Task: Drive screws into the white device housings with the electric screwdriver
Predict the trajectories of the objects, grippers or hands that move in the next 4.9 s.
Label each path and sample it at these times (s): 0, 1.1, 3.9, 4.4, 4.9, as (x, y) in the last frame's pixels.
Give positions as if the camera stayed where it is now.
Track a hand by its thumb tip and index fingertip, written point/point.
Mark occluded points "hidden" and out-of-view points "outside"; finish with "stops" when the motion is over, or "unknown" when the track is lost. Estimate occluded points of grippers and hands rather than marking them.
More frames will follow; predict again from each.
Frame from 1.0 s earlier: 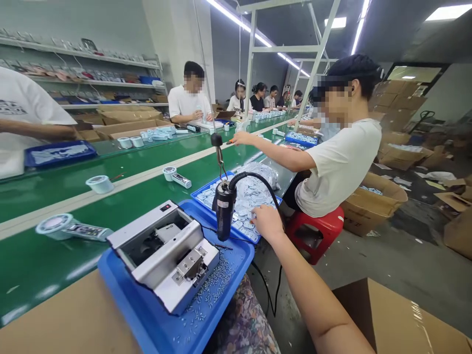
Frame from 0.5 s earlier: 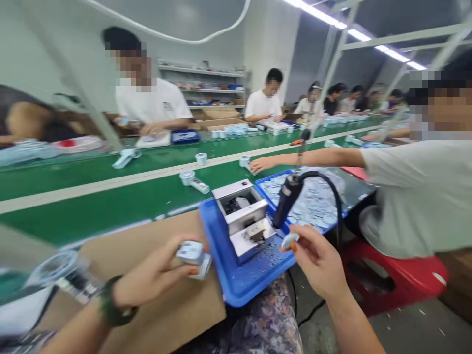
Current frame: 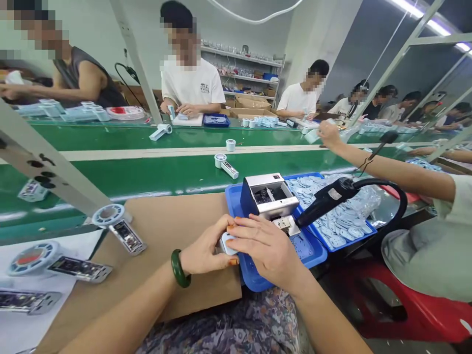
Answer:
black electric screwdriver: (326, 202) (319, 198) (387, 221) (347, 185) (356, 210)
white handheld fan housing: (228, 246) (225, 242) (240, 252) (238, 245) (227, 241)
small white cover plate: (229, 242) (232, 239) (246, 249) (244, 241) (236, 237)
left hand: (237, 261)/(234, 236) (239, 243)/(237, 232) (258, 262)/(256, 243) (254, 252)/(250, 236) (247, 245)/(243, 231)
right hand: (243, 242)/(227, 245) (313, 202)/(314, 188) (305, 219)/(314, 223) (300, 185)/(306, 195) (323, 201)/(324, 206)

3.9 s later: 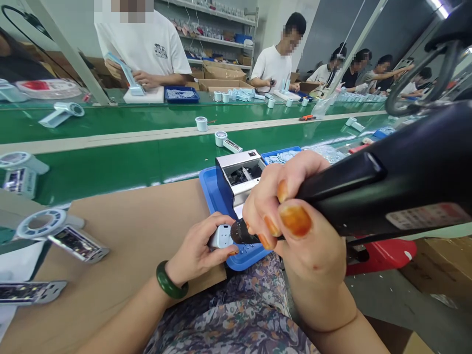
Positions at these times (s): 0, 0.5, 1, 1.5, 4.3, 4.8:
black electric screwdriver: hidden (322, 149) (336, 181) (341, 179) (299, 170) (299, 170)
white handheld fan housing: (222, 237) (219, 230) (213, 228) (213, 229) (187, 143) (187, 143)
small white cover plate: (224, 236) (222, 228) (213, 225) (214, 226) hidden hidden
left hand: (237, 246)/(236, 227) (232, 238)/(229, 222) (225, 231)/(221, 217) (226, 234)/(224, 218) unknown
right hand: (264, 204)/(281, 206) (259, 156)/(275, 170) (299, 176)/(300, 181) (303, 168)/(306, 182) (311, 197)/(309, 188) (215, 216)/(199, 222)

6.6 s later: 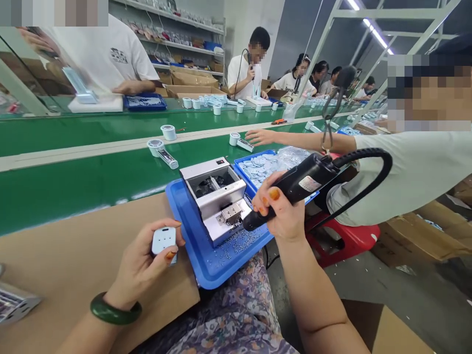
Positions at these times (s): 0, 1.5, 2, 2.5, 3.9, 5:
black electric screwdriver: (294, 188) (265, 183) (309, 191) (285, 193) hidden (281, 188)
white handheld fan housing: (165, 244) (172, 247) (189, 252) (191, 254) (180, 247) (174, 248)
small white cover plate: (164, 240) (170, 245) (189, 251) (191, 252) (180, 244) (174, 245)
left hand: (174, 243)/(174, 228) (177, 246)/(184, 234) (199, 256)/(200, 240) (202, 259)/(202, 241) (193, 248)/(193, 232) (183, 247)/(183, 232)
right hand: (271, 189)/(272, 185) (230, 183)/(241, 189) (264, 180)/(272, 189) (200, 187)/(235, 197) unknown

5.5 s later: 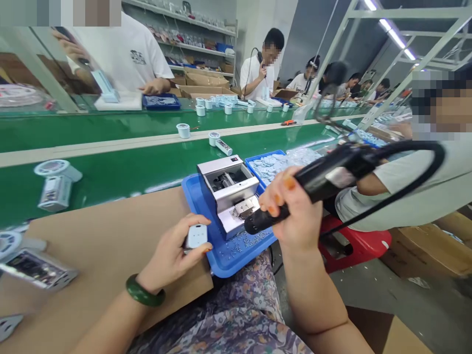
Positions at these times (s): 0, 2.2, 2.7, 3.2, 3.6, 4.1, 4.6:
black electric screwdriver: (313, 185) (277, 174) stops
white handheld fan housing: (196, 238) (158, 156) stops
small white cover plate: hidden hidden (259, 210) (157, 246) (171, 241) (216, 237) (216, 244)
small white cover plate: hidden hidden (260, 227) (221, 246) (176, 269) (204, 239) (204, 255)
right hand: (280, 176)/(286, 189) (293, 205)/(296, 204) (260, 207)/(258, 213) (173, 238)/(161, 248) (186, 259)/(183, 267) (215, 233)/(212, 241) (214, 244)/(214, 249)

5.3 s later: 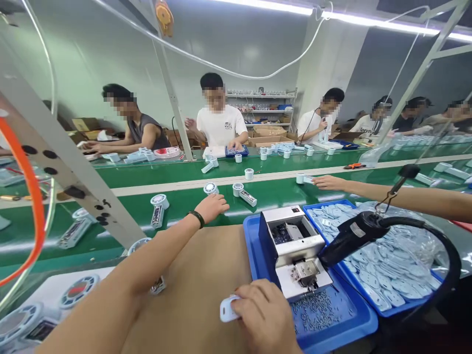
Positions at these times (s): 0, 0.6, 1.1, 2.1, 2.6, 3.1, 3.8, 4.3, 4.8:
black electric screwdriver: (353, 237) (353, 237) (353, 237) (353, 237) (353, 235) (421, 271) (401, 273) (393, 305) (347, 276)
white handheld fan housing: (212, 193) (224, 198) stops
white handheld fan housing: (158, 209) (167, 208) (228, 308) (208, 312) (244, 285) (262, 282) (266, 286) (264, 295) (260, 291)
small white cover plate: (230, 309) (228, 321) (253, 284) (237, 281) (233, 259) (237, 265) (243, 271) (262, 288) (260, 289)
left hand: (229, 212)/(229, 211) (185, 214)/(185, 207) (222, 272)/(233, 246) (240, 296)/(245, 266) (239, 268)/(243, 250) (244, 270)/(244, 258) (254, 281)/(253, 263) (273, 305)/(271, 281) (273, 307)/(270, 279)
right hand: (242, 302)/(235, 310) (234, 305)/(231, 316) (256, 284)/(250, 275) (259, 284)/(263, 286) (338, 234)/(342, 226) (361, 251)/(363, 246) (346, 249)/(349, 250) (321, 258)/(342, 264) (289, 253)/(302, 259)

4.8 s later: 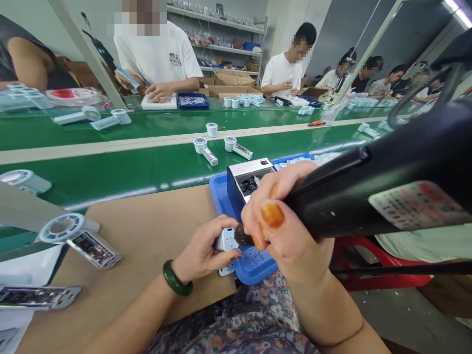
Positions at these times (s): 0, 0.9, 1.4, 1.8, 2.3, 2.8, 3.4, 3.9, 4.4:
black electric screwdriver: hidden (369, 201) (382, 199) (352, 202) (350, 204) (357, 206) hidden hidden hidden
white handheld fan housing: (226, 241) (215, 228) (215, 231) (215, 231) (215, 232) (217, 234) (230, 242) (228, 243) (226, 239)
small white cover plate: (229, 238) (213, 223) (215, 228) (215, 228) (215, 229) (218, 231) (234, 240) (232, 241) (229, 237)
left hand: (242, 249)/(239, 228) (220, 230)/(222, 215) (223, 234)/(222, 219) (223, 232)/(224, 219) (223, 234)/(222, 220) (226, 237)/(226, 221) (244, 250)/(242, 229) (245, 251)/(243, 231) (241, 249)/(240, 222)
right hand: (261, 186)/(274, 199) (311, 192)/(314, 193) (320, 190)/(321, 192) (302, 190)/(308, 196) (308, 192)/(312, 196) (318, 192)/(318, 196) (307, 203)/(326, 209) unknown

